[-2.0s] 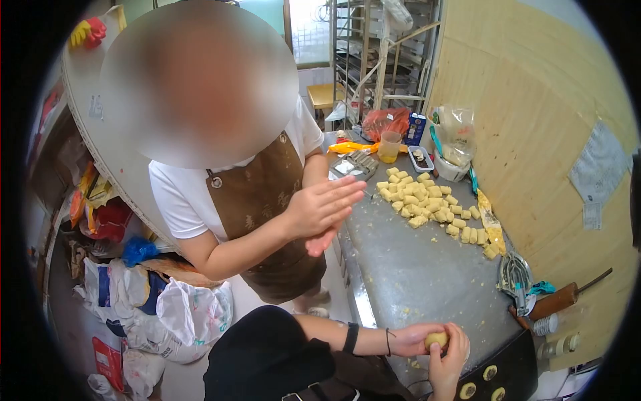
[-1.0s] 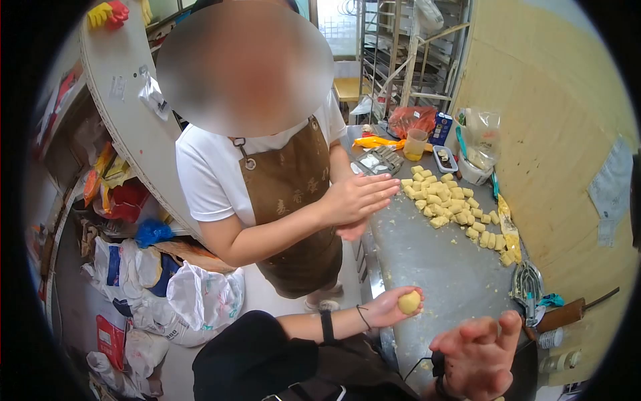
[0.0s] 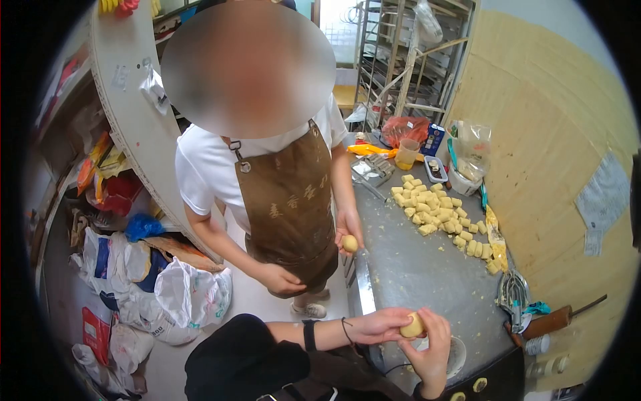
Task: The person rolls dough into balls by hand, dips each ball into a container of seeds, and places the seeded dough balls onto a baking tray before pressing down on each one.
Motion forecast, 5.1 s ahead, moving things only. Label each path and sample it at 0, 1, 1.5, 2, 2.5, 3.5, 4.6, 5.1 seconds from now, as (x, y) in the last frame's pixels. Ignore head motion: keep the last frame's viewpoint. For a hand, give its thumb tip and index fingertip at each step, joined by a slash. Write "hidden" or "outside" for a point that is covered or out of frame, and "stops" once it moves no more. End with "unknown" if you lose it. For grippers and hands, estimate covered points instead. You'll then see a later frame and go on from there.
yellow dough ball: (412, 325) (424, 329) (421, 323) (412, 316) (399, 295) (413, 292) (362, 290) (391, 307)
left hand: (410, 317)/(425, 319) (418, 321)/(428, 321) (417, 316)/(426, 313) (408, 309)/(417, 306) (393, 290)/(401, 288) (418, 281)/(425, 286) (370, 277)/(370, 283) (402, 297)/(401, 302)
right hand: (406, 337)/(422, 315) (417, 338)/(434, 319) (455, 349)/(491, 314) (457, 357)/(498, 306) (372, 342)/(394, 276) (410, 327)/(414, 293) (448, 336)/(447, 288) (481, 393)/(472, 365)

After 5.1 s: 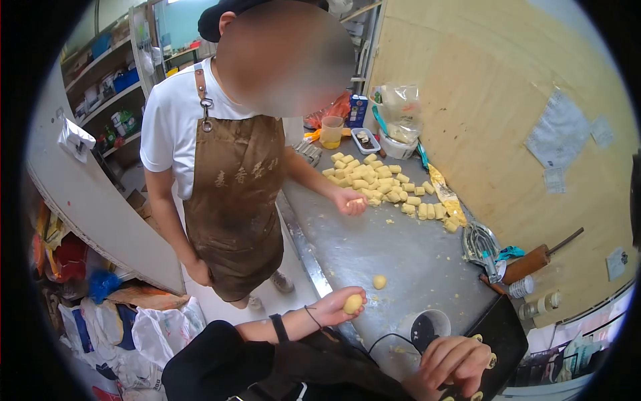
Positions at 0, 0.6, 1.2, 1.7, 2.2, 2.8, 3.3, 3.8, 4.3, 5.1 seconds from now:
yellow dough ball: (353, 304) (336, 298) (358, 301) (383, 288) (373, 297) (355, 299) (350, 297) (354, 296) (356, 296) (366, 289)
left hand: (360, 290)/(362, 296) (343, 283)/(345, 290) (364, 284)/(366, 290) (391, 271)/(393, 278) (381, 278)/(384, 287) (363, 283)/(366, 290) (358, 281)/(362, 288) (361, 280)/(365, 286) (364, 280)/(367, 289) (347, 266)/(353, 277)
right hand: (473, 398)/(453, 378) (452, 400)/(440, 371) outside/(384, 394) (451, 326)/(412, 325) (465, 358)/(431, 357) (436, 366)/(415, 381) (407, 342)/(387, 370) (417, 332)/(396, 356) (426, 335)/(410, 366) (301, 357)/(274, 327)

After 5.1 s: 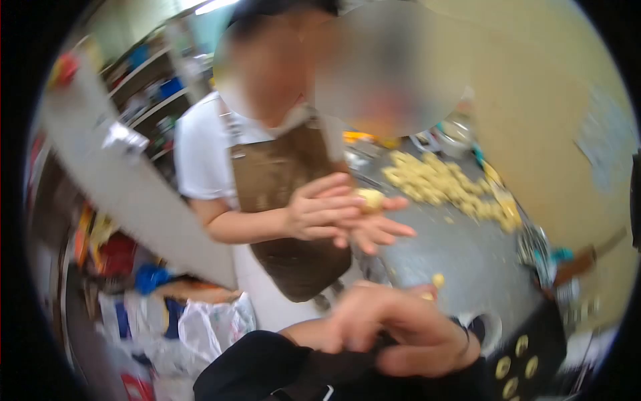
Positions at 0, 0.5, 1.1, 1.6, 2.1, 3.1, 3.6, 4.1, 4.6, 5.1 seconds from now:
yellow dough ball: (428, 297) hidden hidden (472, 354) (484, 347) (499, 350) (527, 392) (536, 388) (534, 386) (529, 387)
left hand: (411, 273)/(416, 284) (462, 283)/(463, 292) (459, 318)/(458, 325) (476, 348)/(484, 345) (482, 351)/(492, 343) (502, 345)/(510, 339) (512, 368)/(509, 370) (504, 366)/(499, 365) (512, 368)/(505, 368) (501, 351)/(499, 350)
right hand: (375, 372)/(352, 345) (232, 249)/(235, 236) (327, 330)/(325, 309) outside outside (495, 371)/(518, 357) (520, 394)/(531, 388) (533, 386)/(543, 380) (540, 375)/(550, 370) (531, 386)/(542, 388)

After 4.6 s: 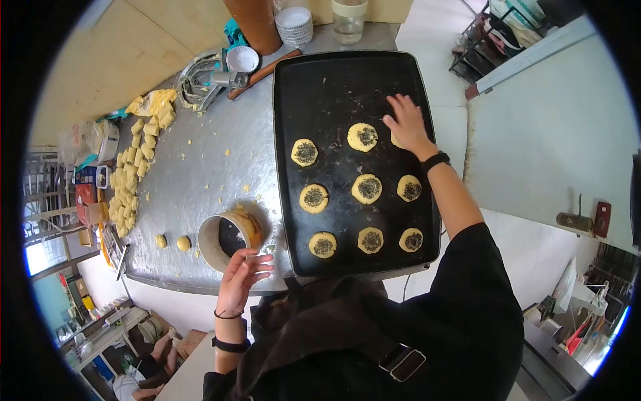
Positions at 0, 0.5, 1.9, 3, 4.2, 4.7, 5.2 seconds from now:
yellow dough ball: (183, 244) (183, 244) (240, 239) (314, 225) (246, 161) (279, 113) (295, 112)
left hand: (245, 262)/(255, 252) (211, 270)/(219, 259) (235, 241)/(238, 234) (298, 228)/(313, 206) (234, 284)/(275, 264) (174, 273)/(196, 258) (161, 256)/(184, 240)
right hand: (387, 120)/(396, 97) (402, 134)/(431, 109) (505, 239)/(521, 223) (487, 212)/(492, 204) (255, 169)/(258, 140) (276, 113)/(281, 91) (286, 100)/(295, 82)

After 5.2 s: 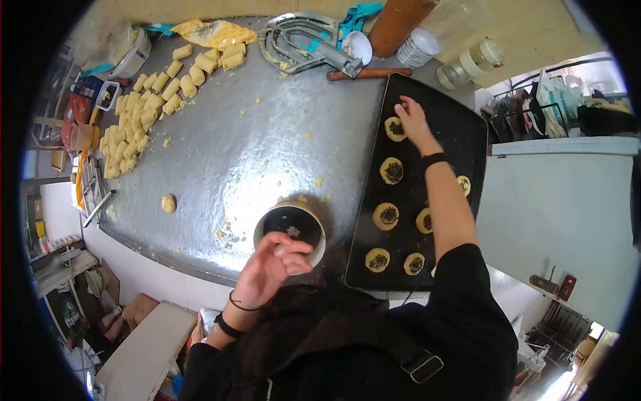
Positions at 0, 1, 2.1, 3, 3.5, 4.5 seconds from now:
yellow dough piece: hidden hidden (126, 159) (115, 154) (272, 371) (284, 389)
left hand: (253, 255)/(287, 238) (177, 210)/(170, 193) (133, 167)/(119, 159) (119, 150)/(116, 146) (239, 340)/(266, 340) (262, 377)/(271, 373)
right hand: (390, 113)/(400, 99) (443, 178)/(453, 141) (381, 345)/(416, 304) (316, 304)/(323, 261) outside/(252, 361) outside/(246, 381)

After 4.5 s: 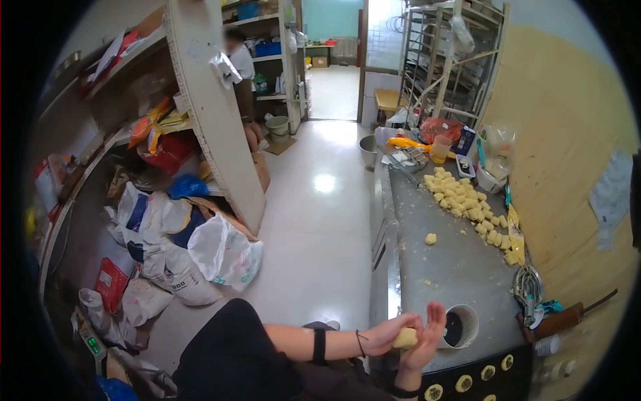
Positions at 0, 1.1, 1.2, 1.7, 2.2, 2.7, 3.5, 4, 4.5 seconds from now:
yellow dough piece: (405, 339) (434, 285) (430, 269) (457, 276) (465, 277) (467, 323) (496, 366) (510, 391) (509, 392)
left hand: (414, 319)/(427, 326) (434, 277)/(453, 272) (443, 259)/(455, 256) (459, 270)/(465, 269) (468, 266)/(471, 278) (465, 322)/(473, 325) (488, 354)/(485, 354) (474, 333)/(467, 333) (488, 341)/(482, 342)
right hand: (433, 327)/(438, 306) (439, 282)/(448, 272) (439, 280)/(451, 271) (462, 281)/(466, 270) (468, 274)/(479, 267) (492, 359)/(501, 360) (492, 367)/(502, 362) (509, 390)/(516, 390) (514, 379)/(523, 381)

